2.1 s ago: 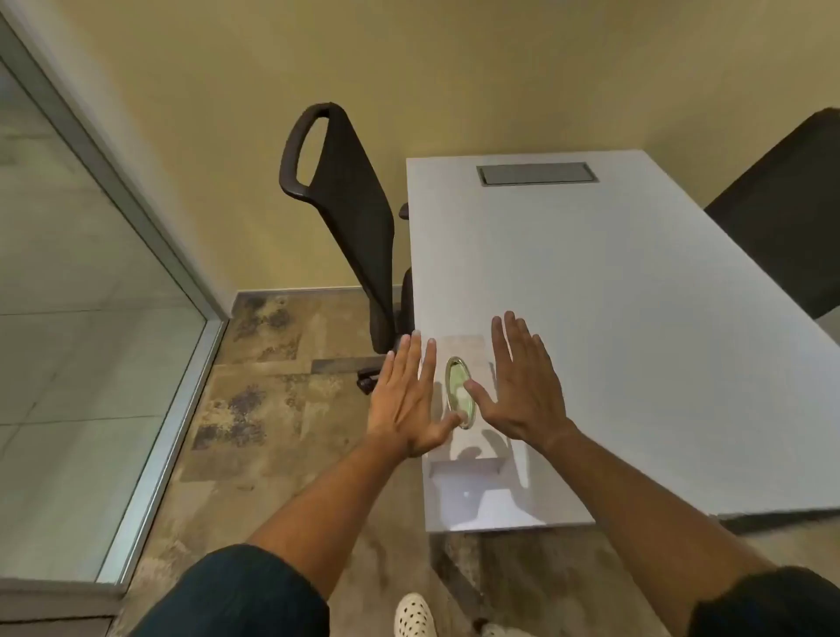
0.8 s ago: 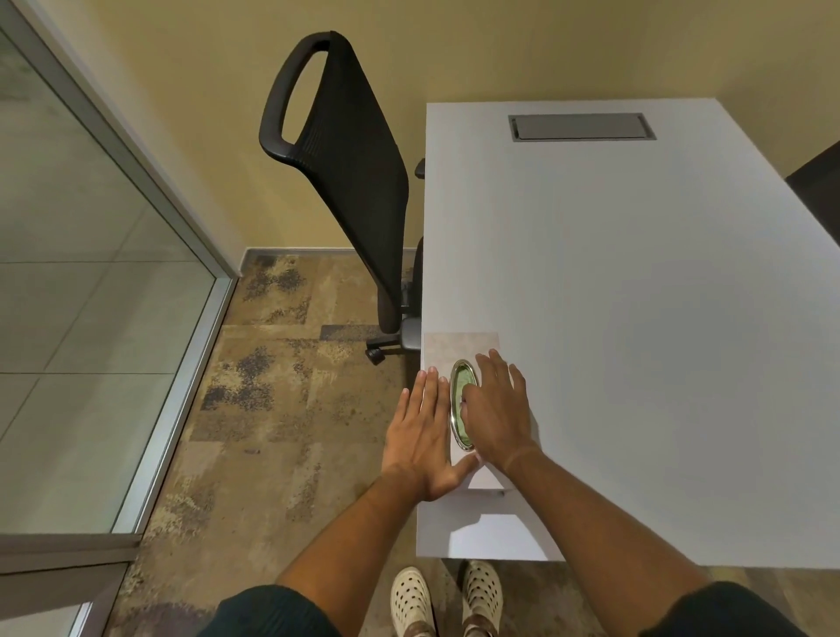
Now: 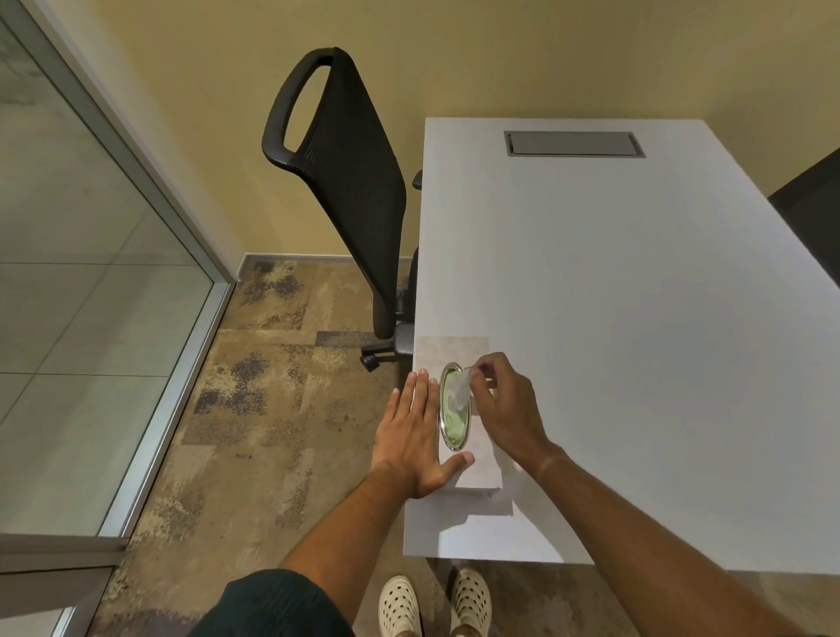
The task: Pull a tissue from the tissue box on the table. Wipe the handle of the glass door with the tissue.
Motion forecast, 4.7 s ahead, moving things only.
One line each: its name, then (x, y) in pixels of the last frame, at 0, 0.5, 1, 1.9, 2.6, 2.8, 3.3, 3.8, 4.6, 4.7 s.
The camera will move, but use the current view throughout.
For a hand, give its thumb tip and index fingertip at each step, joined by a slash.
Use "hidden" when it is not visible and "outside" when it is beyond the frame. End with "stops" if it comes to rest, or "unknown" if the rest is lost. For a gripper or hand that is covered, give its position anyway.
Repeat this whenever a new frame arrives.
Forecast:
white tissue: (461, 389) (495, 397) (447, 354) outside outside outside outside outside outside outside
left hand: (473, 450)/(433, 378) (473, 451)/(428, 381) (428, 432)/(367, 364) outside outside outside unknown
right hand: (472, 368)/(474, 366) (511, 345)/(505, 347) (436, 350)/(438, 334) (4, 478)/outside outside outside outside outside outside outside

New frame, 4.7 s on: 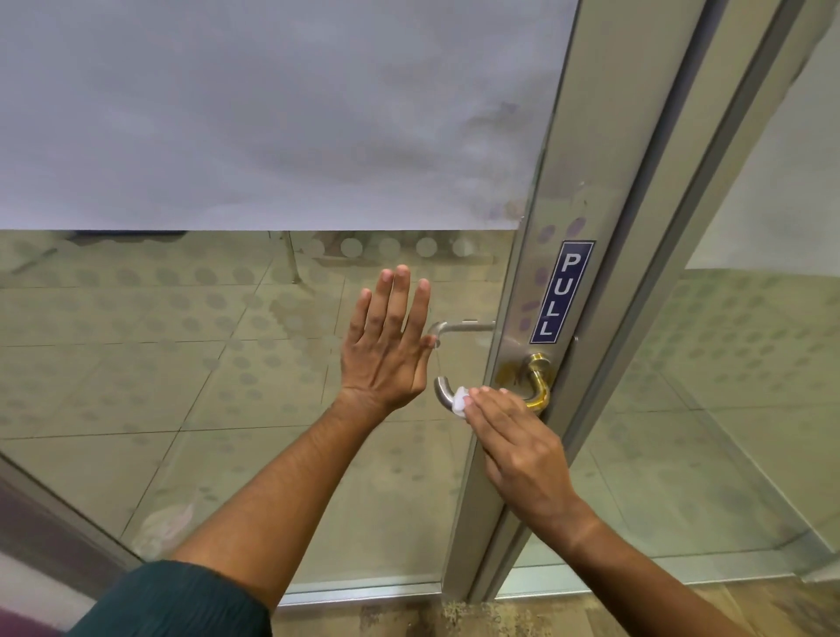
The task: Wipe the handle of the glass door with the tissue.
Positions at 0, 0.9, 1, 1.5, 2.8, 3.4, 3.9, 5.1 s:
white tissue: (461, 402) (530, 390) (532, 385) (541, 409) (465, 433) (534, 427) (525, 360) (530, 362)
left hand: (429, 330)/(416, 275) (430, 329)/(414, 275) (431, 329)/(414, 275) (432, 329)/(415, 275) (432, 329)/(417, 276) (434, 328)/(415, 270) (447, 321)/(434, 261) (449, 322)/(434, 264)
right hand: (494, 423)/(471, 395) (540, 403)/(529, 377) (537, 393)/(529, 375) (545, 373)/(539, 385) (483, 418)/(492, 409) (534, 413)/(548, 393) (544, 377)/(540, 355) (535, 373)/(536, 356)

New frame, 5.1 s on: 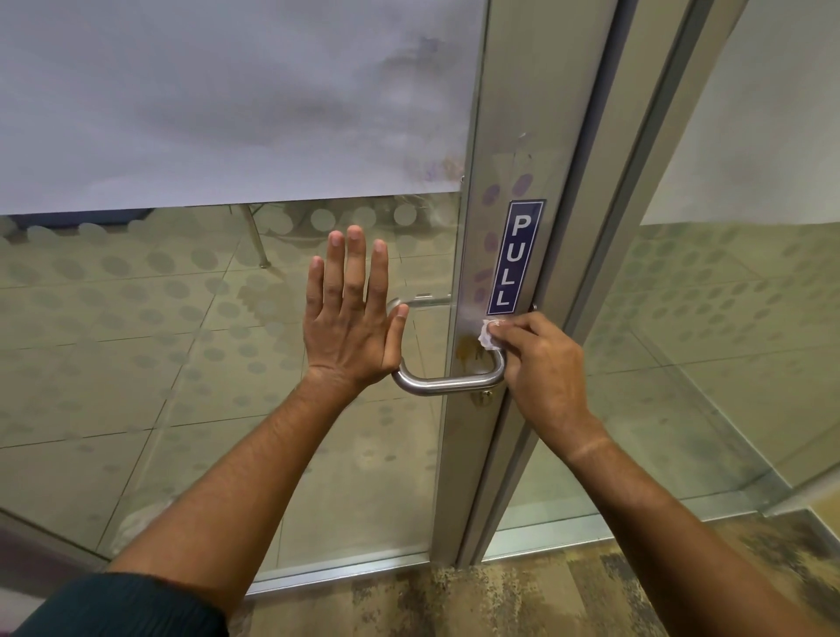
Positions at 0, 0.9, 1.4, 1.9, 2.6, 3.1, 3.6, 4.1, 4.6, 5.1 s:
white tissue: (490, 335) (520, 342) (513, 348) (510, 357) (499, 374) (469, 382) (467, 350) (462, 344) (462, 358) (462, 346)
right hand: (495, 346)/(495, 328) (527, 348)/(520, 337) (506, 374)/(501, 364) (497, 375)/(498, 365) (500, 363)/(515, 351) (472, 387)/(467, 380) (432, 396)/(463, 345) (424, 389)/(460, 336) (422, 400)/(455, 347) (435, 400)/(447, 356)

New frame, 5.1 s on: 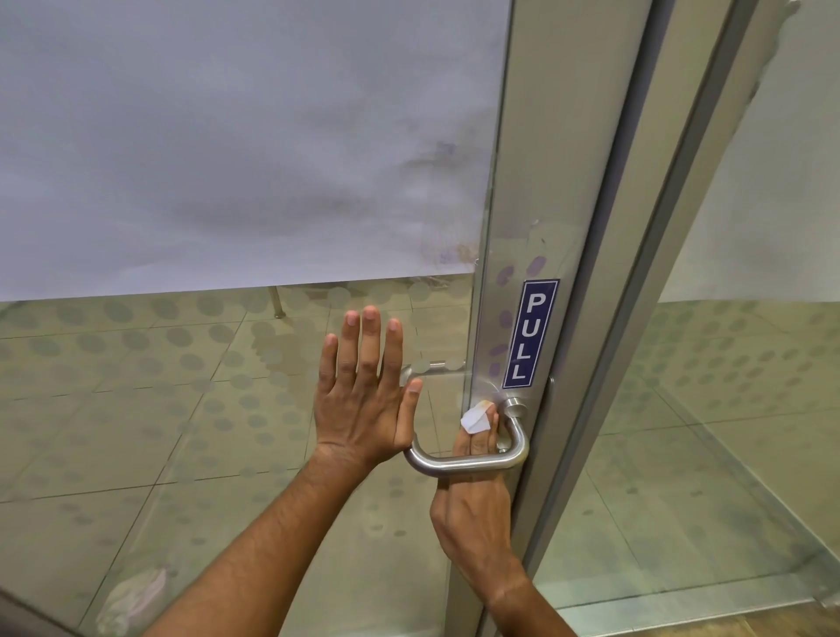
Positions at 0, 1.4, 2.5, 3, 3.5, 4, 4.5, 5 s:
white tissue: (476, 418) (526, 415) (490, 439) (530, 411) (496, 444) (485, 437) (483, 435) (494, 444)
right hand: (449, 477)/(461, 427) (521, 443)/(536, 406) (497, 445)/(507, 436) (532, 424)/(541, 403) (494, 481)/(493, 467) (460, 500)/(475, 437) (472, 509)/(466, 446) (488, 472)/(493, 460)

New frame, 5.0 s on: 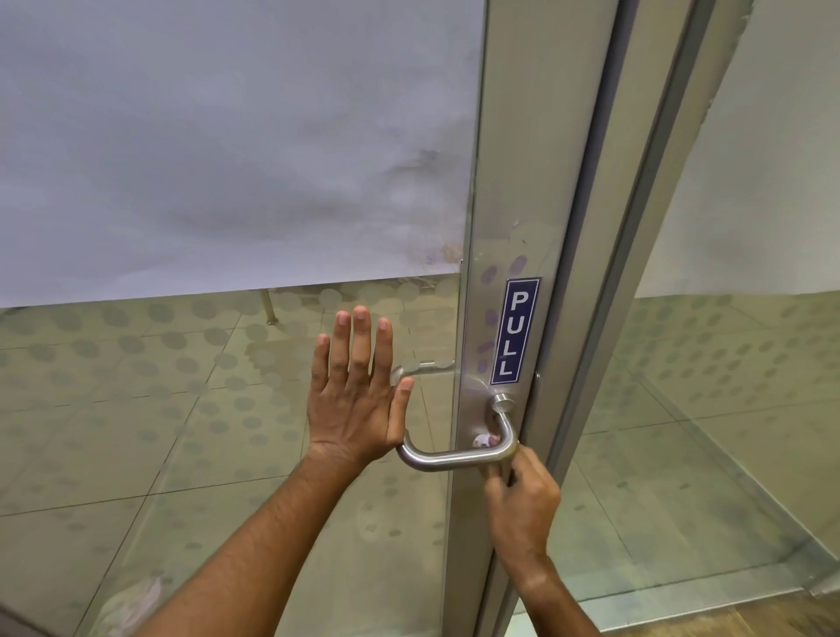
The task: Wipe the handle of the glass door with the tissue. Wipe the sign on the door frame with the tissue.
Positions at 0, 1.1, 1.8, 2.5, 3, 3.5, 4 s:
white tissue: (484, 440) (519, 320) (515, 259) (492, 262) (496, 282) (501, 273) (509, 256)
left hand: (404, 372)/(377, 313) (420, 346)/(381, 269) (423, 323)/(387, 245) stops
right hand: (480, 467)/(484, 455) (545, 299)/(546, 281) (508, 299)/(529, 254) (465, 322)/(504, 262) (470, 339)/(513, 276) (469, 323)/(521, 262) (464, 318)/(523, 256)

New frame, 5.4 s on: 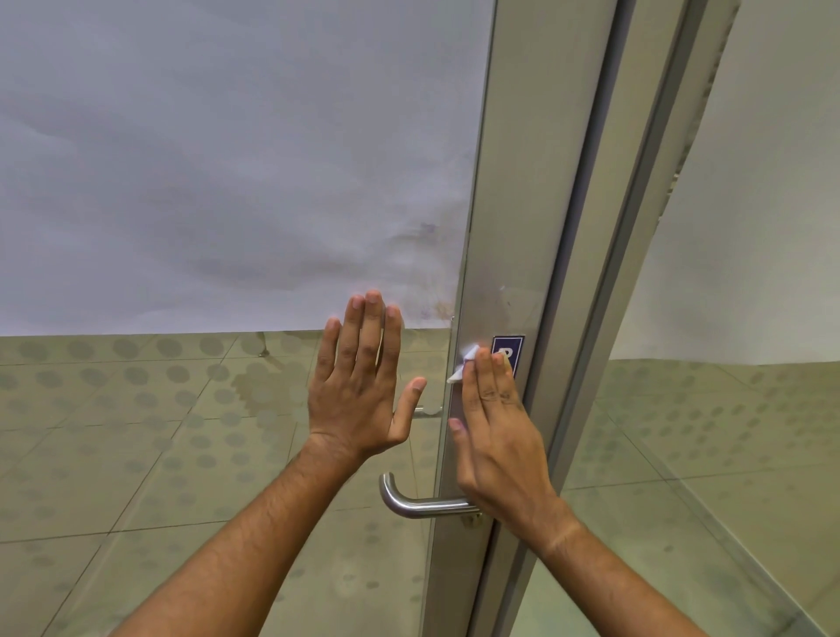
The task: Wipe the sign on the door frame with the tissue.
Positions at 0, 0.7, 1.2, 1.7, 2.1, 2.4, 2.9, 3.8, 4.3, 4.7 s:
white tissue: (463, 364) (485, 318) (471, 368) (466, 364) (462, 407) (462, 389) (463, 399) (455, 416) (466, 434) (459, 416)
right hand: (455, 417)/(476, 356) (463, 382)/(496, 321) (473, 425)/(479, 362) (491, 425)/(471, 362) (486, 455)/(469, 400) (481, 446)/(468, 381) (491, 453)/(470, 390) (491, 451)/(465, 406) (499, 461)/(472, 417) (480, 458)/(464, 399)

